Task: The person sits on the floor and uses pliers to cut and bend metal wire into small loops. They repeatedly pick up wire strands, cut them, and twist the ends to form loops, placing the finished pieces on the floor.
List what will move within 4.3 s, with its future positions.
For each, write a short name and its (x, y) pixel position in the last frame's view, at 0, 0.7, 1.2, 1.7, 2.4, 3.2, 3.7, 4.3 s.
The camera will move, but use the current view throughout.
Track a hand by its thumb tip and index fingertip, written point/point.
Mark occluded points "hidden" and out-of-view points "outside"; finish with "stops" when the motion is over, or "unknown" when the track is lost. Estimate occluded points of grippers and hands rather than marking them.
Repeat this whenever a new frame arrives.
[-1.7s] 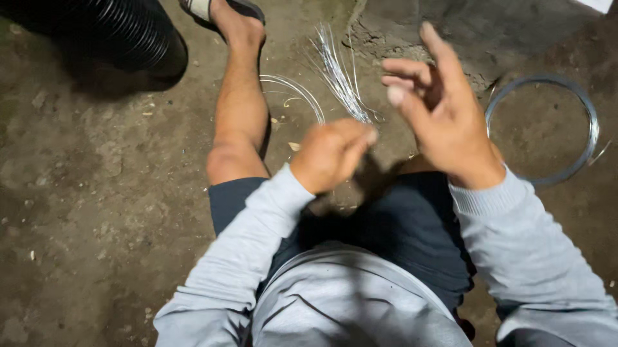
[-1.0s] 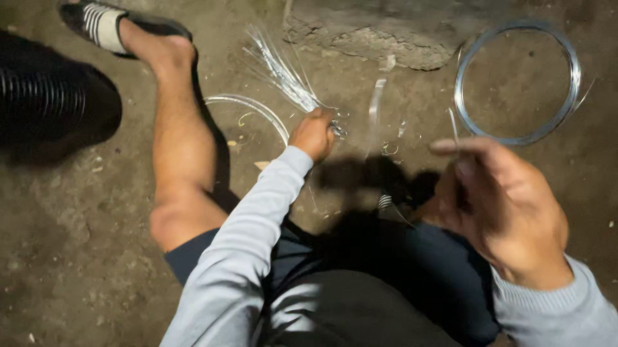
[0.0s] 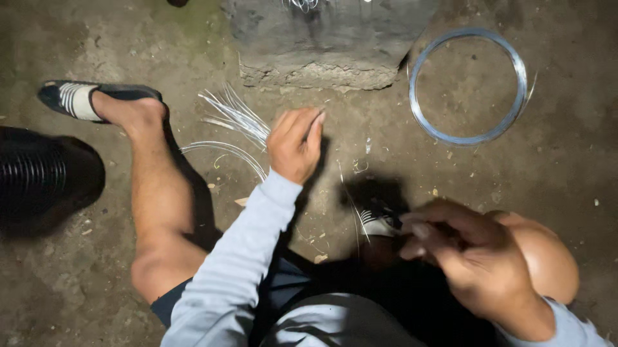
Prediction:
long thin silver wire strands: (386, 224) (355, 206) (343, 205) (319, 210) (318, 216) (317, 222) (310, 224) (302, 249)
left hand: (320, 118)/(318, 111) (339, 219)/(343, 200) (326, 235)/(323, 218) (297, 242)/(296, 232) (301, 246)/(299, 237) (301, 245)/(301, 237) (296, 243)/(297, 237) (297, 257)/(297, 252)
right hand: (421, 231)/(409, 220) (358, 215)/(355, 197) (352, 203)/(351, 200) (354, 193)/(341, 189) (347, 194)/(339, 194) (342, 205)/(339, 208) (326, 236)/(322, 229) (316, 246)/(311, 240)

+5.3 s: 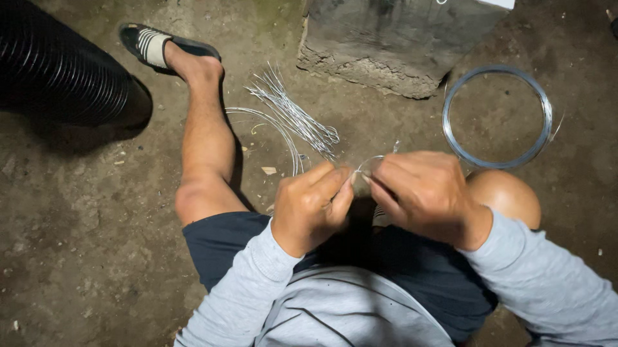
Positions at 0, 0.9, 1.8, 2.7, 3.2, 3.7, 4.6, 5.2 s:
long thin silver wire strands: (361, 169) (356, 169) (369, 196) (351, 182) (352, 178) (354, 187) (368, 203) (352, 191)
left hand: (348, 181)/(350, 173) (342, 180)/(345, 170) (353, 205)/(359, 198) (341, 188)/(341, 184) (339, 192)/(342, 182) (347, 191)/(347, 186) (354, 215)/(361, 204) (343, 199)/(344, 195)
right hand: (371, 183)/(379, 180) (366, 180)/(360, 183) (370, 187)/(370, 189) (361, 186)/(356, 192) (359, 184)/(358, 195) (363, 195)/(360, 174) (364, 193)/(371, 208) (361, 195)/(361, 185)

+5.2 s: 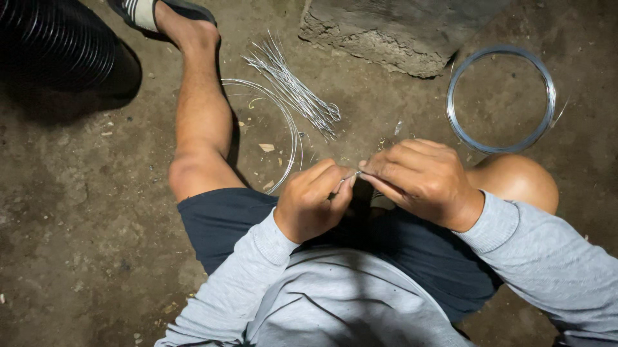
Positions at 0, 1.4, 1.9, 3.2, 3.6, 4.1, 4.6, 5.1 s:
pliers with blue and cream handles: hidden hidden hidden (461, 140) (442, 128) (371, 139) (359, 169) (356, 181)
long thin silver wire strands: (357, 173) (366, 182) (362, 165) (265, 141) (263, 166) (346, 175) (325, 157) (335, 177)
left hand: (347, 182)/(348, 178) (354, 188)/(357, 185) (347, 171)/(351, 162) (270, 125)/(274, 107) (290, 140)/(296, 117) (336, 169)/(344, 148) (307, 127)/(318, 113) (317, 153)/(318, 143)
right hand: (367, 178)/(367, 168) (378, 187)/(384, 182) (408, 171)/(418, 145) (471, 137)/(476, 129) (437, 157)/(416, 132) (358, 182)/(350, 157) (350, 203)/(343, 177) (359, 209)/(356, 187)

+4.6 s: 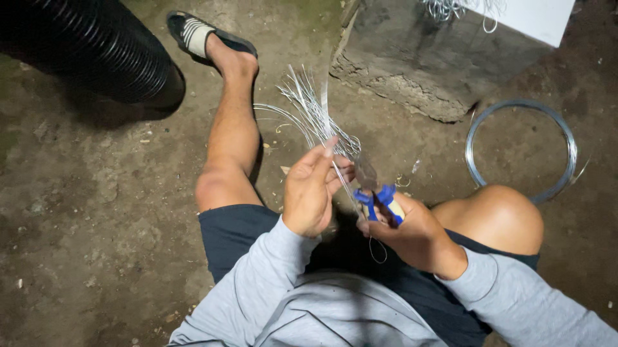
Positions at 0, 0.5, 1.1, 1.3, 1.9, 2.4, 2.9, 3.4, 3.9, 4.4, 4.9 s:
pliers with blue and cream handles: (374, 196) (370, 207) (364, 233) (365, 239) (379, 189) (369, 176) (373, 175) (378, 180) (379, 187) (394, 182) (422, 140)
long thin silver wire strands: (343, 180) (349, 201) (335, 190) (324, 185) (287, 126) (334, 148) (348, 164) (355, 169) (350, 183) (292, 209) (296, 206)
left hand: (329, 151)/(341, 140) (334, 177)/(336, 168) (309, 149)/(322, 143) (293, 132)/(303, 124) (286, 126)/(306, 126) (331, 154)/(349, 161) (346, 170)/(363, 178) (352, 176)/(360, 166) (342, 195)/(376, 155) (328, 166)/(342, 131) (327, 159)/(337, 150)
right hand: (363, 227)/(358, 201) (370, 234)/(369, 212) (374, 250)/(368, 234) (375, 255)/(366, 236) (379, 212)/(377, 203) (372, 195)/(365, 197) (373, 194)/(370, 176) (377, 197)/(382, 192) (380, 205)/(383, 199) (392, 197)/(393, 186) (385, 184)/(396, 142)

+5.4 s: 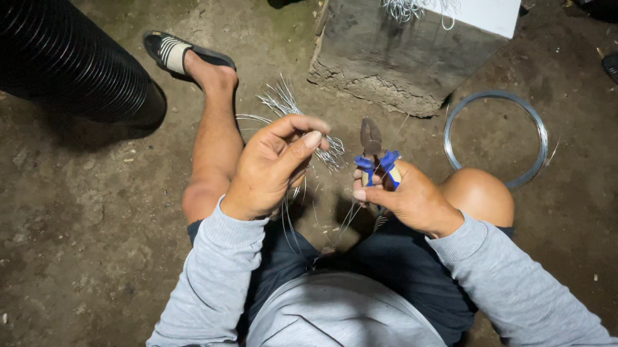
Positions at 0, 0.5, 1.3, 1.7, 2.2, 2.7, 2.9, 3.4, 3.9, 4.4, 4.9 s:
pliers with blue and cream handles: (376, 161) (408, 128) (362, 173) (362, 184) (361, 182) (372, 145) (374, 146) (379, 151) (380, 149) (346, 177) (417, 124)
long thin silver wire strands: (293, 198) (372, 135) (284, 117) (243, 115) (238, 107) (324, 149) (331, 151) (338, 156) (335, 158) (299, 132) (391, 104)
left hand: (316, 139)/(325, 123) (371, 186)/(359, 148) (292, 116)/(307, 107) (235, 94)/(251, 81) (237, 98)/(257, 83) (329, 149)/(346, 131) (337, 151)/(353, 137) (343, 158)/(359, 144) (345, 151)/(360, 140) (301, 90)/(319, 78) (312, 133)/(307, 113)
right hand: (359, 194)/(358, 179) (381, 158)/(384, 140) (347, 202)/(347, 186) (352, 209)/(354, 194) (356, 196)/(358, 188) (368, 160)/(372, 158) (367, 162)/(372, 155) (375, 164)/(384, 160) (376, 162)/(364, 162) (336, 208)/(338, 183) (379, 150)/(384, 139)

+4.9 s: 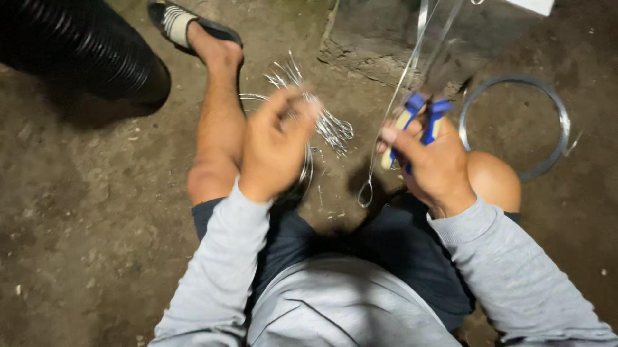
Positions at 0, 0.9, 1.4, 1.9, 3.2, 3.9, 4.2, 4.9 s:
pliers with blue and cream handles: (428, 107) (407, 129) (386, 151) (419, 127) (354, 173) (362, 173) stops
long thin silver wire strands: (402, 85) (369, 100) (345, 96) (394, 95) (358, 105) (363, 98) stops
left hand: (316, 114)/(312, 94) (334, 156)/(346, 160) (315, 153)/(328, 160) (355, 166)/(360, 172) (316, 169)/(320, 147) (326, 161)/(327, 150) (321, 157)/(324, 148) (323, 156)/(325, 154)
right hand: (387, 134)/(392, 123) (389, 147)/(388, 133) (365, 171)/(374, 155) (371, 152)/(384, 132) (353, 190)/(356, 178) (360, 187)/(365, 181) (355, 192)/(356, 181) (356, 194)/(356, 183)

